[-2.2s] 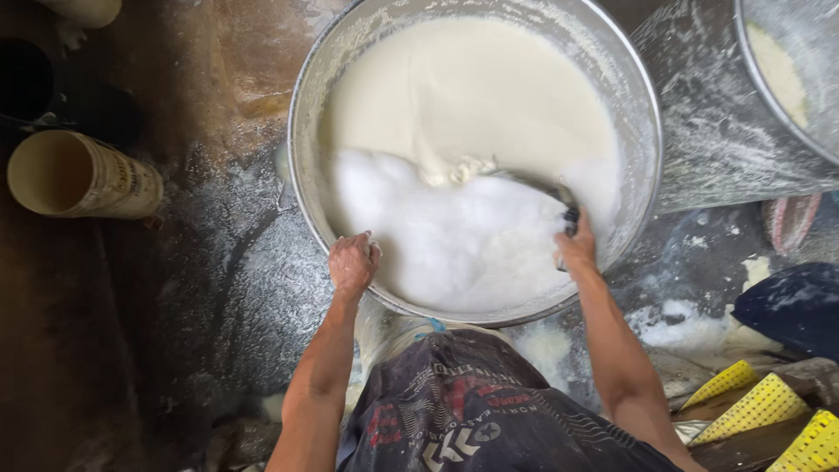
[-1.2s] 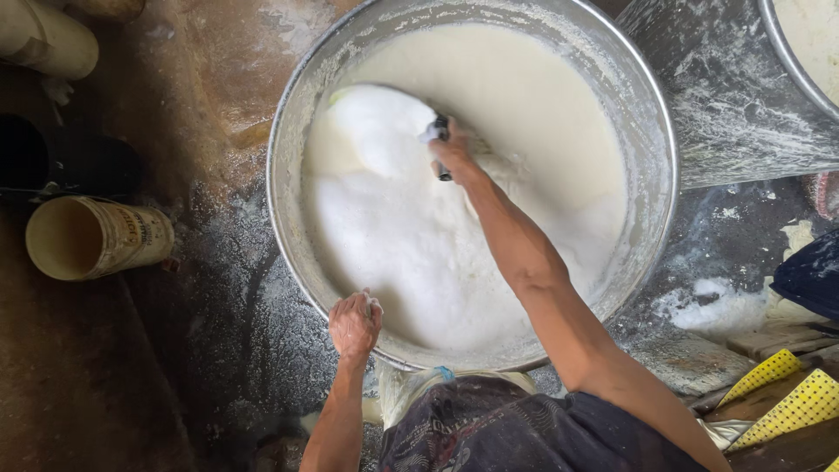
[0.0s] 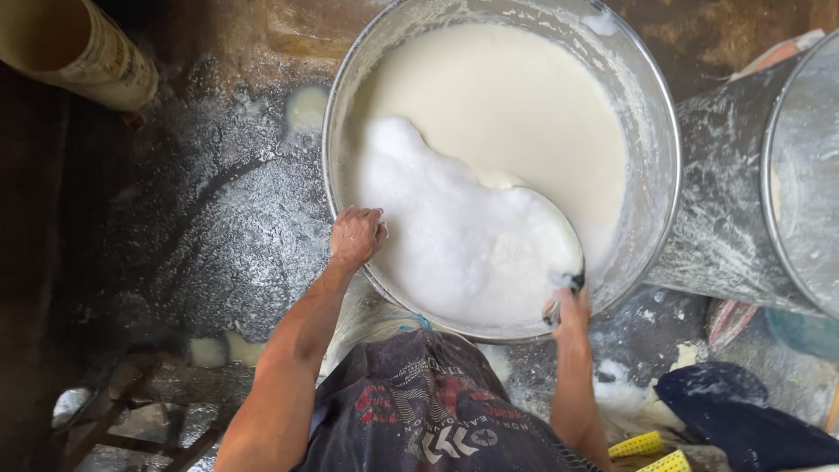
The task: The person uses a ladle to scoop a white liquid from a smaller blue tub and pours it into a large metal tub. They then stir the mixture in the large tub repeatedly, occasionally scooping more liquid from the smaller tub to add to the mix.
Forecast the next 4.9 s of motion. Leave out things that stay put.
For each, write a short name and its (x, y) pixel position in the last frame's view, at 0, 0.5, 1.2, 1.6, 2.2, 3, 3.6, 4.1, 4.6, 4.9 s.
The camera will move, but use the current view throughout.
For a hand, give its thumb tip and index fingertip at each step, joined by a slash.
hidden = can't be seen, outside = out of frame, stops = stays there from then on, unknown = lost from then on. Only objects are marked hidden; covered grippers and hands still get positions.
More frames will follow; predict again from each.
wide yellow-green metal ladle: (544, 243) (518, 155) (445, 136) (476, 194) (518, 276) outside outside outside (561, 410) (569, 314)
left hand: (381, 224)/(379, 215) (381, 230)/(378, 220) (374, 230)/(373, 221) (379, 225)/(377, 215) (379, 223)/(380, 212) (457, 453)/(474, 448) outside (477, 393)/(495, 381) (451, 268)/(454, 251) (452, 239)/(459, 237)
right hand: (557, 286)/(568, 272) (516, 204)/(522, 207) (461, 156)/(486, 124) (479, 220)/(503, 189) (521, 343)/(567, 318) outside outside outside (503, 469)/outside (515, 369)/(510, 374)

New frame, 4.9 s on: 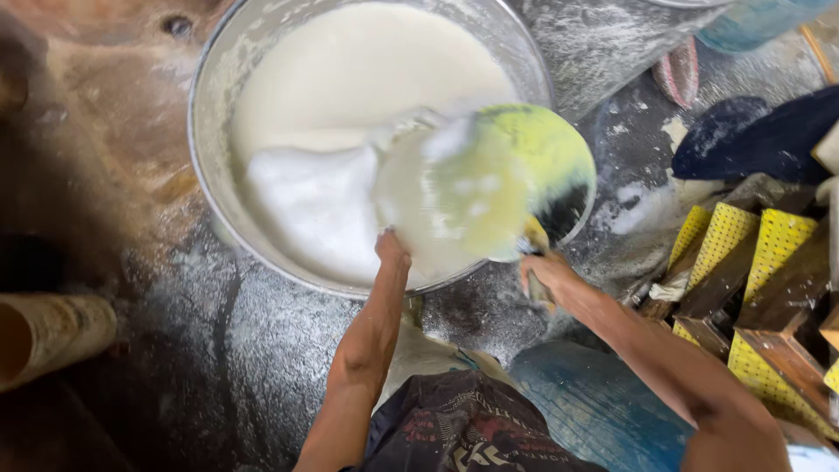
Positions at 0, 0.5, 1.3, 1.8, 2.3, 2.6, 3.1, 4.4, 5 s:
wide yellow-green metal ladle: (522, 186) (668, 234) outside outside (611, 256) (556, 163) (755, 317) outside (579, 232)
left hand: (389, 216)/(394, 209) (463, 212)/(466, 206) (592, 375)/(596, 359) (493, 274)/(489, 259) (425, 265)/(418, 249) (434, 265)/(428, 248) (588, 354)/(601, 336) (513, 298)/(517, 276) (373, 245)/(364, 229)
right hand: (522, 264)/(522, 271) (627, 294)/(644, 285) outside outside (600, 332)/(596, 340) (554, 243)/(555, 250) (693, 357)/(710, 355) outside (572, 305)/(574, 314)

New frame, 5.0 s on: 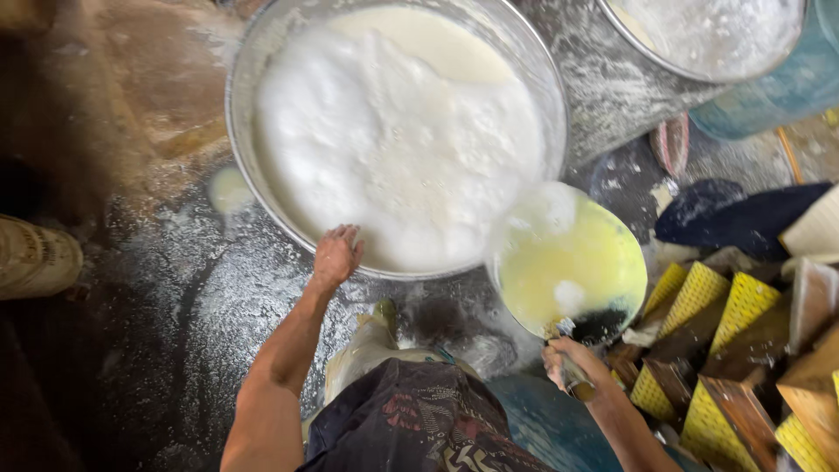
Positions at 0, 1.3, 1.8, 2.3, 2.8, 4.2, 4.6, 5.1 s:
wide yellow-green metal ladle: (570, 269) (390, 64) (333, 95) (414, 124) (500, 140) (357, 131) (439, 133) (493, 149)
left hand: (366, 241)/(360, 223) (359, 254)/(346, 247) (353, 253)/(340, 247) (353, 241)/(340, 232) (358, 239)/(347, 231) (357, 244)/(347, 236) (356, 236)/(346, 228) (360, 242)/(349, 234)
right hand: (552, 340)/(553, 349) (410, 86)/(413, 90) (362, 112)/(374, 82) (441, 144)/(451, 112) (514, 179)/(520, 175) (381, 145)/(382, 109) (463, 155)/(477, 117) (509, 189)/(519, 176)

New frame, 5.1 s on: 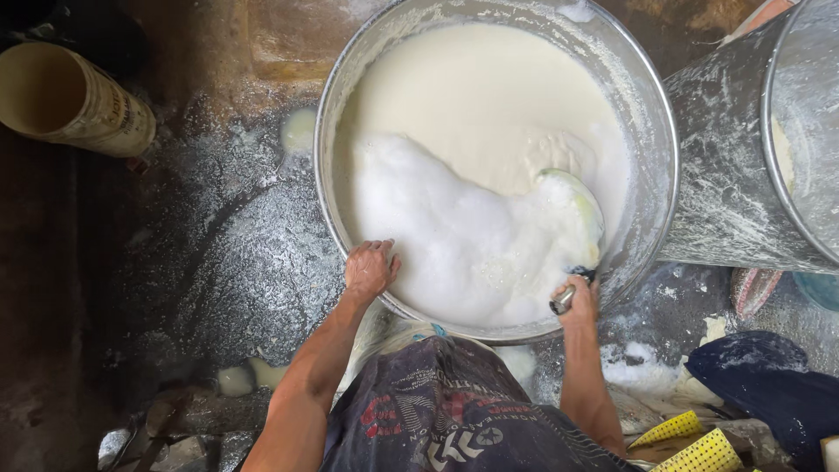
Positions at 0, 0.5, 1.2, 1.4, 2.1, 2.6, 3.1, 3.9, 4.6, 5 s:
wide yellow-green metal ladle: (570, 223) (510, 127) (442, 129) (469, 148) (565, 228) (511, 153) (426, 95) (527, 188) (534, 203) (488, 107)
right hand: (567, 271)/(584, 262) (509, 164)/(513, 167) (454, 159)/(472, 119) (482, 176)/(500, 133) (570, 270)/(586, 258) (505, 193)/(511, 194) (450, 126)/(473, 96) (538, 221)/(566, 184) (531, 245)/(536, 247) (499, 147)/(504, 143)

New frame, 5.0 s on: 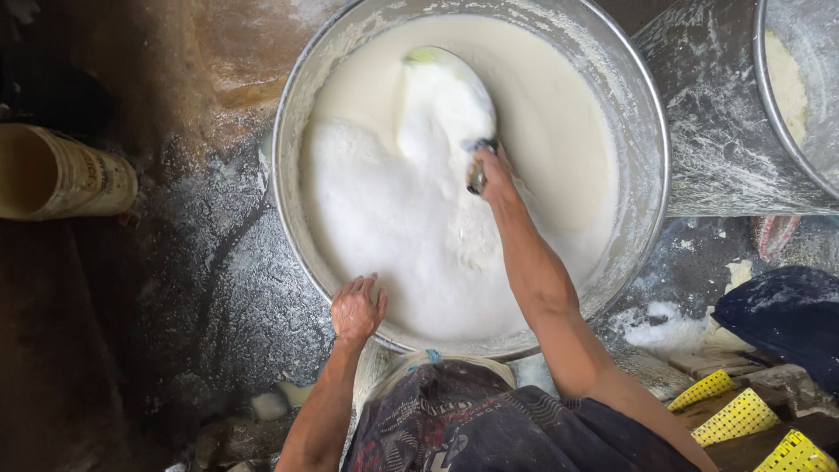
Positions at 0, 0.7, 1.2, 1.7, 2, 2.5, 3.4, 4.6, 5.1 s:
wide yellow-green metal ladle: (452, 105) (427, 145) (504, 182) (517, 245) (526, 282) outside outside (561, 295) outside
left hand: (381, 289)/(373, 276) (376, 288)/(366, 276) (380, 276)/(371, 262) (389, 268)/(384, 254) (390, 268)/(385, 250) (463, 349)/(473, 333) (511, 453)/(525, 442) (457, 266)/(456, 266) (526, 375)/(528, 352)
right hand: (472, 145)/(477, 139) (453, 166)/(455, 126) (511, 205)/(526, 165) (527, 272)/(552, 235) (541, 344)/(583, 311) outside outside (537, 375)/(536, 372) outside

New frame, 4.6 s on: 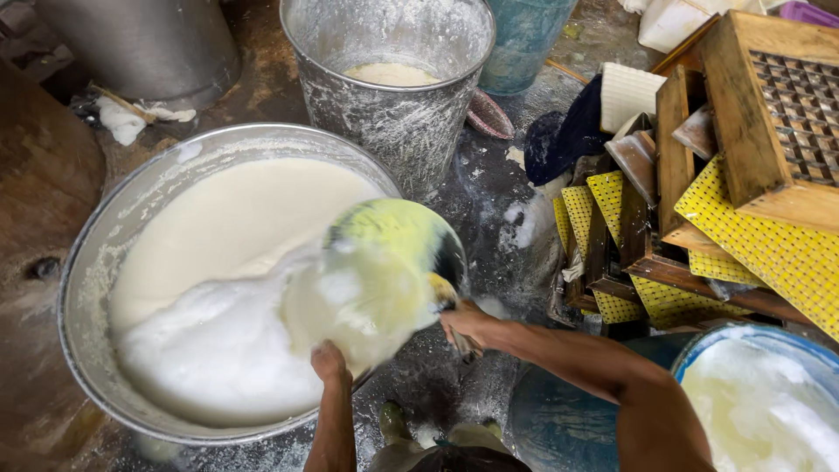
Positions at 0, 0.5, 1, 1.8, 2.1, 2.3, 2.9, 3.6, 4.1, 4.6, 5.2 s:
wide yellow-green metal ladle: (393, 265) (595, 264) outside (705, 371) (566, 311) (482, 289) (442, 220) outside (762, 429) (612, 332) (415, 268)
left hand: (325, 327)/(327, 329) (441, 330)/(430, 319) (551, 401)/(543, 382) (443, 356)/(433, 339) (378, 359)/(363, 347) (356, 368)/(342, 357) (406, 354)/(396, 337) (563, 388)/(557, 365) (522, 378)/(514, 358) (368, 370)/(352, 356) (294, 375)/(282, 374)
right hand: (443, 321)/(443, 321) (572, 330)/(580, 322) outside (704, 448)/(705, 457) (586, 382)/(588, 394) (512, 348)/(517, 355) (482, 290)/(483, 283) outside outside (638, 406)/(632, 420) (453, 319)/(455, 324)

